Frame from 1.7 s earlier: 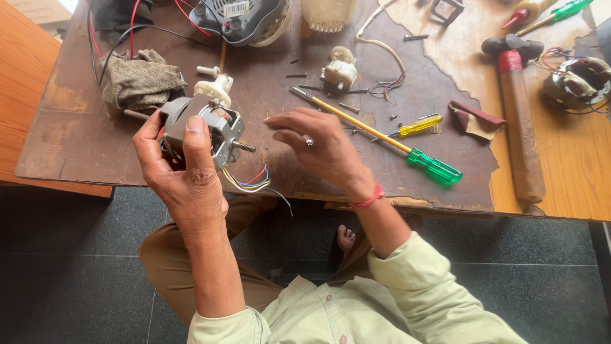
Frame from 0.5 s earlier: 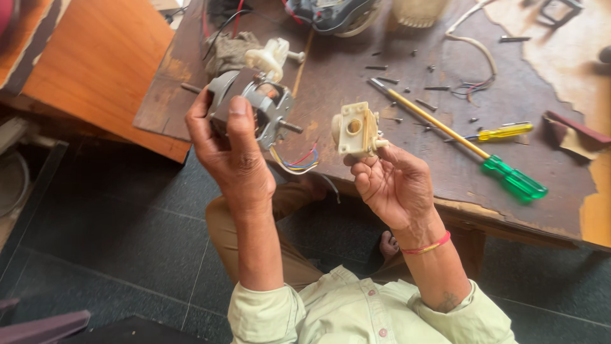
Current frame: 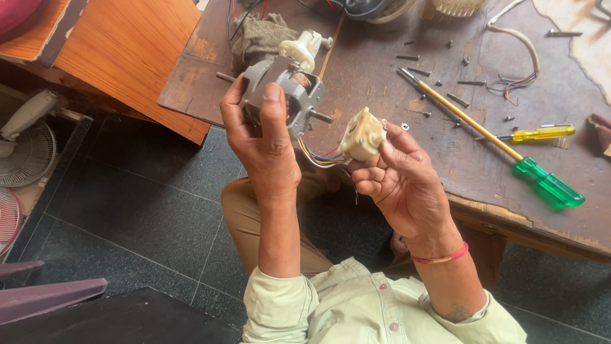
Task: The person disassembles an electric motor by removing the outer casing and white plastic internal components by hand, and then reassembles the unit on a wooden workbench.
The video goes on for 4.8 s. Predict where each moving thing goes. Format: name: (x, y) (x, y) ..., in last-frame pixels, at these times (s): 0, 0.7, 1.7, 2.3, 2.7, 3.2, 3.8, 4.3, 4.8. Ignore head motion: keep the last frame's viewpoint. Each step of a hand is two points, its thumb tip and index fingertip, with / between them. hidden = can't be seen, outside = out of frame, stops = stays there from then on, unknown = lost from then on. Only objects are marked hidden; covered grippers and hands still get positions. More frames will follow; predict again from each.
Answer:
grey metal electric fan motor: (281, 96) (275, 108) (289, 108) (294, 123) (282, 113) (273, 110) (273, 106) (290, 102) (290, 90)
white plastic gearbox: (363, 136) (389, 117) (356, 145) (365, 151) (332, 145) (317, 128) (316, 122) (281, 127) (286, 111)
left hand: (272, 94)/(255, 78) (255, 102)/(250, 88) (290, 127)/(251, 96) (323, 149)/(249, 115) (280, 131)/(254, 103) (260, 117)/(252, 97) (260, 112)/(255, 93) (255, 160)/(293, 95) (260, 149)/(292, 94)
right hand: (393, 145)/(373, 124) (424, 119)/(394, 111) (387, 171)/(370, 121) (375, 176)/(375, 128) (336, 172)/(352, 118) (325, 153)/(328, 106) (315, 152)/(321, 104) (281, 158)/(302, 111) (286, 123)/(304, 108)

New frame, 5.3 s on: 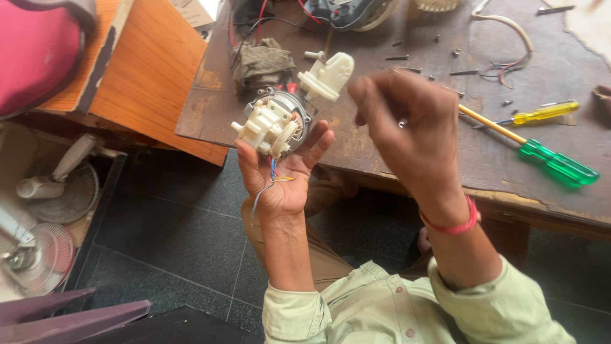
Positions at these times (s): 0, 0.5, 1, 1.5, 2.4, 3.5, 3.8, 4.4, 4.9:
grey metal electric fan motor: (282, 115) (286, 111) (282, 111) (273, 121) (283, 117) (290, 129) (274, 143) (284, 153) (271, 154)
white plastic gearbox: (266, 129) (257, 125) (270, 127) (252, 150) (269, 138) (300, 169) (294, 188) (311, 198) (300, 193)
left hand: (233, 148)/(272, 105) (216, 144)/(272, 104) (239, 152)/(272, 112) (211, 177)/(257, 114) (232, 167)/(273, 120) (266, 199)/(278, 113) (274, 227)/(258, 105) (301, 236)/(261, 118) (292, 234)/(249, 121)
right hand: (347, 95)/(345, 95) (324, 123)/(328, 106) (303, 155)/(304, 127) (336, 127)/(335, 109) (322, 157)/(311, 131) (350, 160)/(350, 147) (359, 175)/(359, 159) (340, 165)/(333, 147) (338, 175)/(333, 159)

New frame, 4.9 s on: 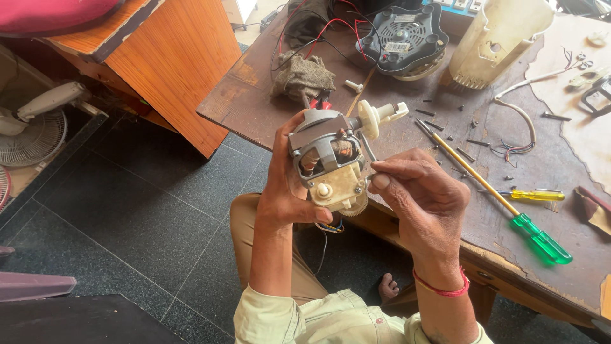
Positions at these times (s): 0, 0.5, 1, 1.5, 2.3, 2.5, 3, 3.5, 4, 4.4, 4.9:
grey metal electric fan motor: (325, 145) (326, 145) (323, 133) (332, 128) (324, 131) (323, 130) (320, 128) (319, 127) (323, 129) (320, 120) (327, 117)
white plastic gearbox: (338, 188) (337, 190) (328, 174) (348, 162) (366, 180) (391, 179) (351, 169) (339, 163) (347, 156) (324, 144) (308, 129)
left hand: (328, 220)/(306, 113) (328, 219)/(309, 112) (310, 198)/(312, 107) (341, 185)/(312, 106) (308, 146)/(303, 105) (310, 142)/(302, 104) (311, 142)/(299, 102) (312, 144)/(304, 105) (333, 163)/(304, 106) (306, 139)/(308, 113) (291, 127)/(320, 113)
right hand: (378, 183)/(379, 167) (385, 180)/(388, 165) (383, 189)/(380, 172) (369, 186)/(370, 158) (385, 192)/(388, 165) (404, 193)/(418, 153) (361, 177)/(367, 156) (351, 173)/(348, 152) (354, 167)/(371, 129) (404, 156)/(404, 145) (353, 155)/(360, 138)

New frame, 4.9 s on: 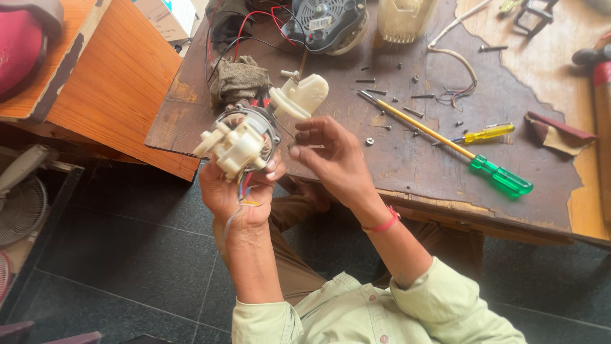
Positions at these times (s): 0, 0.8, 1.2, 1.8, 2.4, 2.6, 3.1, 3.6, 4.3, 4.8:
grey metal electric fan motor: (248, 129) (263, 129) (265, 133) (260, 132) (247, 137) (250, 136) (259, 142) (269, 150) (264, 135) (270, 118)
white plastic gearbox: (232, 147) (241, 140) (247, 134) (244, 134) (225, 142) (229, 141) (236, 158) (260, 184) (272, 135) (278, 106)
left hand: (211, 152)/(240, 126) (224, 146)/(247, 122) (227, 147)/(264, 131) (221, 147)/(254, 128) (206, 152)/(241, 133) (211, 155)/(243, 132) (216, 165)/(247, 129) (229, 183)/(250, 160) (238, 144)/(266, 121) (246, 118)/(262, 102)
right hand: (295, 154)/(299, 134) (300, 164)/(297, 151) (311, 145)/(298, 138) (297, 171)/(299, 163) (320, 157)/(317, 137) (314, 168)/(306, 146) (313, 189)/(301, 177) (309, 204)/(307, 184) (320, 143)/(327, 133) (323, 153)/(317, 138)

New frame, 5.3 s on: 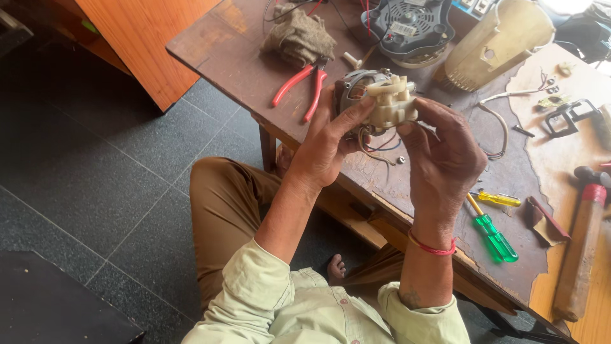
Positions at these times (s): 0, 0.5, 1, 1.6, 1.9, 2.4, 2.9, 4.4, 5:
grey metal electric fan motor: (363, 96) (358, 106) (355, 104) (355, 97) (349, 103) (333, 94) (341, 101) (361, 108) (363, 121)
white plastic gearbox: (390, 103) (372, 107) (343, 88) (328, 78) (326, 83) (353, 95) (374, 109) (415, 157) (415, 157)
left hand: (365, 101)/(361, 86) (352, 99)/(362, 95) (329, 86)/(352, 94) (320, 80)/(351, 90) (315, 83)/(343, 85) (336, 95)/(339, 84) (298, 88)/(329, 85) (318, 93)/(345, 84) (335, 99)/(354, 86)
right hand: (403, 124)/(419, 103) (394, 129)/(406, 106) (348, 163)/(361, 133) (350, 183)/(358, 148) (386, 150)/(393, 138) (353, 141)/(393, 100) (343, 125)/(386, 101) (334, 144)/(395, 77) (340, 152)/(388, 99)

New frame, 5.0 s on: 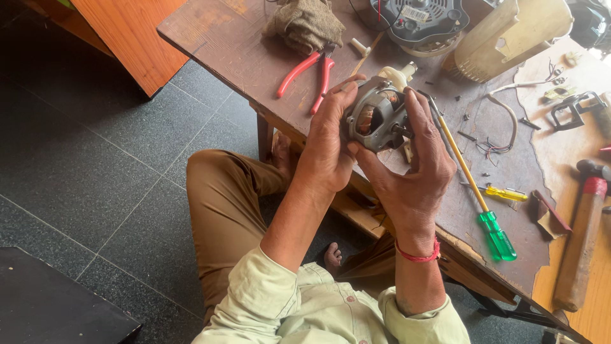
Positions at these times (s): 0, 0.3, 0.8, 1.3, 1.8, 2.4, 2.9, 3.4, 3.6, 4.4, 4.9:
grey metal electric fan motor: (375, 115) (373, 117) (380, 118) (384, 117) (383, 117) (386, 120) (382, 115) (384, 107) (374, 107) (375, 120) (374, 122)
left hand: (345, 90)/(363, 76) (342, 84)/(364, 76) (340, 84)/(365, 83) (335, 84)/(381, 89) (338, 81)/(385, 97) (332, 89)/(386, 104) (327, 77)/(393, 92) (338, 88)/(374, 84) (328, 83)/(353, 78) (329, 90)/(363, 84) (326, 91)/(363, 82)
right hand: (350, 148)/(408, 93) (352, 158)/(404, 91) (362, 159)/(423, 90) (364, 162)/(419, 89) (381, 161)/(443, 79) (389, 161)/(435, 89) (389, 152)/(427, 103) (369, 156)/(439, 76) (358, 149)/(414, 79) (347, 142)/(406, 93) (343, 144)/(408, 103)

